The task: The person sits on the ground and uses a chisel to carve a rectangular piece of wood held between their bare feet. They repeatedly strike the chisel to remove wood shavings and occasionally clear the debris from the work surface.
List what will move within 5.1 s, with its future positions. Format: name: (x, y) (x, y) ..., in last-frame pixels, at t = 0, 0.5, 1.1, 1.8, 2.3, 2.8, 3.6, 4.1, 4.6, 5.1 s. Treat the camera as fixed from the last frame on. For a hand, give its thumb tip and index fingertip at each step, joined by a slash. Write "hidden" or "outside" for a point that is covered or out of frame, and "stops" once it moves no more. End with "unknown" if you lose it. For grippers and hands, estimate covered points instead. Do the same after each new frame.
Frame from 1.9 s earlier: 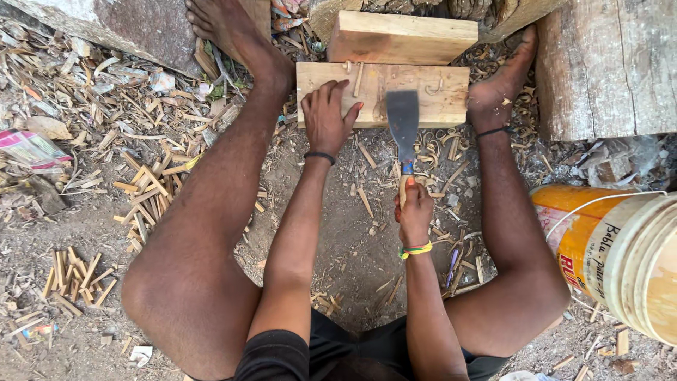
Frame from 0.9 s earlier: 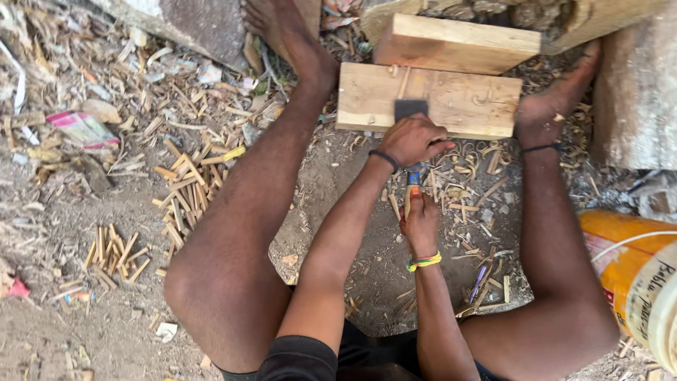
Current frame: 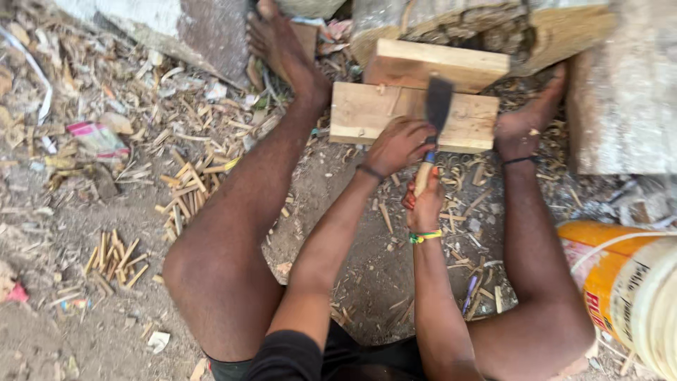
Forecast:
wide-blade chisel with wooden handle: (432, 143) (429, 178) (428, 179) (434, 197) (427, 188) (422, 194) (429, 190) (428, 190) (416, 200) (432, 197)
small wooden stick: (395, 102) (390, 93) (385, 82) (134, 218) hidden hidden hidden hidden hidden hidden
left hand: (432, 147)/(429, 133) (389, 118)/(381, 106) (360, 89)/(365, 84) (139, 228)/(131, 230) (136, 273)/(116, 281) (178, 221)/(181, 216) (177, 238)/(171, 242) (185, 240)/(175, 232) (185, 232)/(175, 233) (184, 161)/(164, 164)
right hand: (493, 97)/(560, 72) (515, 113)/(565, 68) (512, 112)/(568, 71) (498, 119)/(537, 94) (485, 105)/(518, 74) (460, 107)/(501, 76) (462, 114)/(523, 77) (459, 107)/(517, 72) (448, 113)/(521, 73) (496, 120)/(563, 90)

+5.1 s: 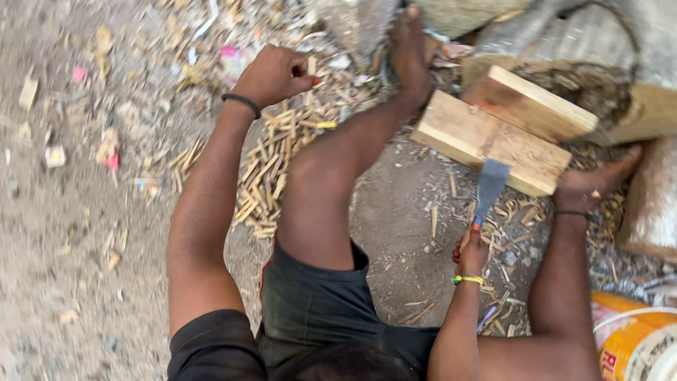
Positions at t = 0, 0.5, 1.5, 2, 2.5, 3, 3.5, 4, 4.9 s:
wide-blade chisel with wooden handle: (482, 210) (486, 203) (498, 192) (498, 194) (496, 194) (478, 202) (476, 204) (469, 195) (470, 192)
small wooden stick: (312, 69) (379, 95) (478, 133) (485, 129) (486, 123) (483, 123) (490, 119) stops
left hand: (316, 82)/(298, 81) (449, 120)/(442, 109) (466, 124)/(477, 124) (473, 151)/(479, 132) (472, 145)/(476, 122) (476, 158)/(472, 131) (491, 170)/(489, 138) (508, 205)/(491, 194) (505, 198)/(490, 190)
right hand: (569, 155)/(640, 145) (584, 153)/(655, 144) (575, 150)/(644, 136) (571, 150)/(641, 136) (570, 151)/(639, 137) (576, 152)/(642, 139) (576, 155)/(641, 143) (576, 160)/(637, 144) (562, 150)/(637, 139)

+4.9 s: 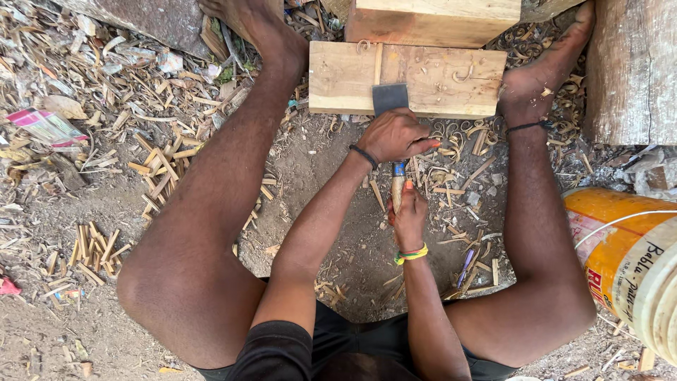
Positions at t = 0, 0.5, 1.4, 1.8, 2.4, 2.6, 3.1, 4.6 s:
wide-blade chisel with wooden handle: (397, 153) (390, 154) (416, 128) (409, 150) (407, 148) (407, 147) (394, 149) (425, 145)
left hand: (437, 146)/(419, 139) (430, 133)/(418, 129) (464, 114)/(450, 109) (451, 137)/(440, 130) (447, 133)/(434, 132) (446, 129)/(432, 131) (435, 133)/(424, 128) (390, 94)/(388, 73)
right hand: (492, 53)/(583, 6) (509, 49)/(583, 11) (497, 54)/(584, 10) (502, 44)/(593, 1) (504, 48)/(592, 5) (499, 48)/(591, 4) (508, 50)/(587, 11) (521, 55)/(597, 8)

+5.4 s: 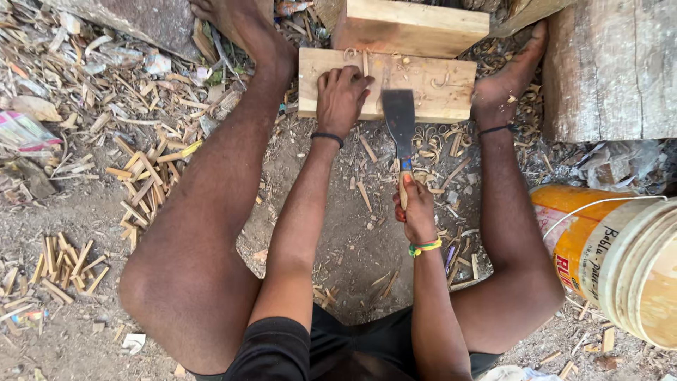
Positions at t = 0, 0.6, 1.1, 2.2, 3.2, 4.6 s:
wide-blade chisel with wooden handle: (404, 152) (403, 157) (402, 158) (386, 160) (385, 158) (380, 129)
left hand: (368, 94)/(371, 79) (363, 99)/(360, 79) (364, 99)/(361, 80) (428, 157)/(417, 149) (425, 151)/(412, 142) (420, 106)/(409, 106)

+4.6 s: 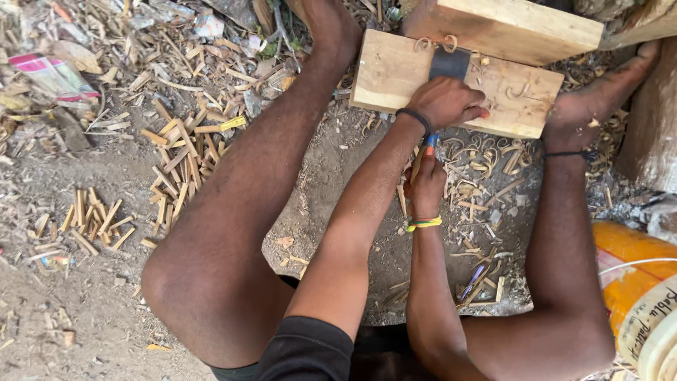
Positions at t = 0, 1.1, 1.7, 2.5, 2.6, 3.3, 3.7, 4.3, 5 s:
wide-blade chisel with wooden handle: (433, 127) (468, 163) (467, 159) (441, 161) (434, 163) (435, 159) (425, 158) (420, 145) (469, 134)
left hand: (485, 110)/(472, 107) (429, 97)/(430, 73) (426, 96)/(432, 66) (458, 118)/(452, 70) (478, 144)/(480, 110) (489, 156)/(469, 144) (478, 151)/(453, 143) (475, 134)/(453, 129) (447, 121)/(441, 112)

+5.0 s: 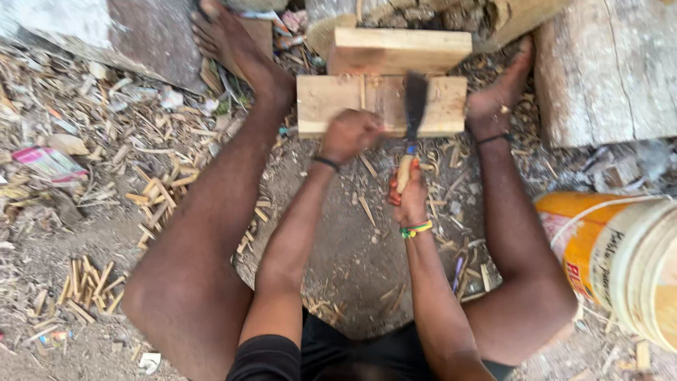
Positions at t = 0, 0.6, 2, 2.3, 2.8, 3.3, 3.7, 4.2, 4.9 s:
wide-blade chisel with wooden handle: (411, 138) (416, 161) (388, 163) (382, 165) (379, 137) (428, 123) (444, 148) (425, 142) (469, 150)
small wooden stick: (362, 92) (365, 88) (365, 85) (365, 85) (365, 85) (365, 85) (367, 82) (363, 98) (361, 123)
left hand: (384, 129)/(377, 122) (370, 113)/(368, 95) (422, 147)/(414, 138) (415, 142)/(408, 139) (410, 109)/(402, 108) (393, 124)/(384, 115) (373, 104)/(358, 94) (353, 106)/(351, 100) (358, 119)/(362, 106)
right hand: (458, 75)/(526, 40) (483, 83)/(527, 34) (465, 70)/(527, 33) (477, 61)/(527, 28) (462, 73)/(521, 36) (463, 68)/(526, 33) (457, 68)/(533, 31) (483, 78)/(540, 33) (484, 72)/(546, 34)

